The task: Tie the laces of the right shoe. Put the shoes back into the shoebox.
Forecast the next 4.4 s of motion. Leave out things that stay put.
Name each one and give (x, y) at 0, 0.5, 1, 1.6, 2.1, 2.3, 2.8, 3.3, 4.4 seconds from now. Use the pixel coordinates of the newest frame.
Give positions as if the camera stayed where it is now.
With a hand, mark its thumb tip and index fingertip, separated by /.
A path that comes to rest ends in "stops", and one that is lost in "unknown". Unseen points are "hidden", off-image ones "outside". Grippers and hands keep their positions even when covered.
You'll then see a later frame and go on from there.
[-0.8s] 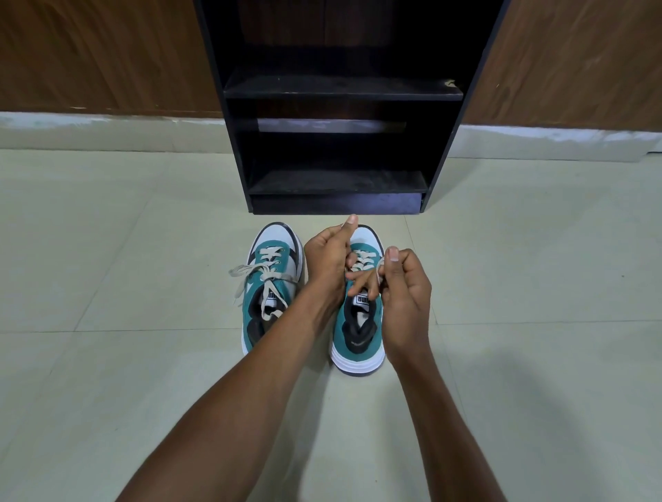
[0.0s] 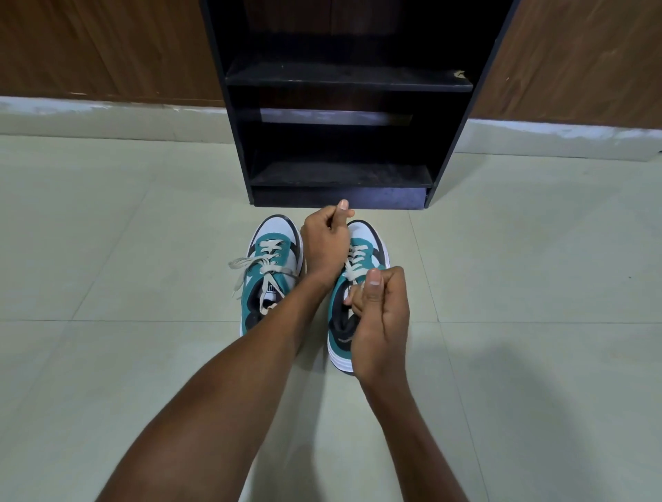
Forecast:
teal and white sneaker: (270, 277) (270, 277) (270, 277) (270, 277) (270, 277) (270, 284) (274, 271) (271, 102) outside
teal and white sneaker: (354, 290) (354, 290) (354, 290) (354, 290) (364, 300) (352, 295) (327, 273) (374, 106) outside
white shoelace: (358, 268) (375, 277) (381, 279) (371, 271) (360, 273) (360, 273) (328, 253) (372, 59) outside
left hand: (339, 203)/(351, 216) (368, 214)/(366, 236) (373, 215)/(370, 238) (360, 202)/(361, 239) (300, 301)/(276, 280) (305, 333)/(271, 302) (297, 326)/(282, 320) (307, 248)/(302, 193) outside
right hand: (375, 271)/(361, 288) (410, 275)/(399, 297) (419, 276)/(403, 300) (391, 277)/(404, 296) (347, 350)/(361, 320) (332, 345)/(346, 310) (321, 333)/(321, 313) (356, 272)/(349, 233) outside

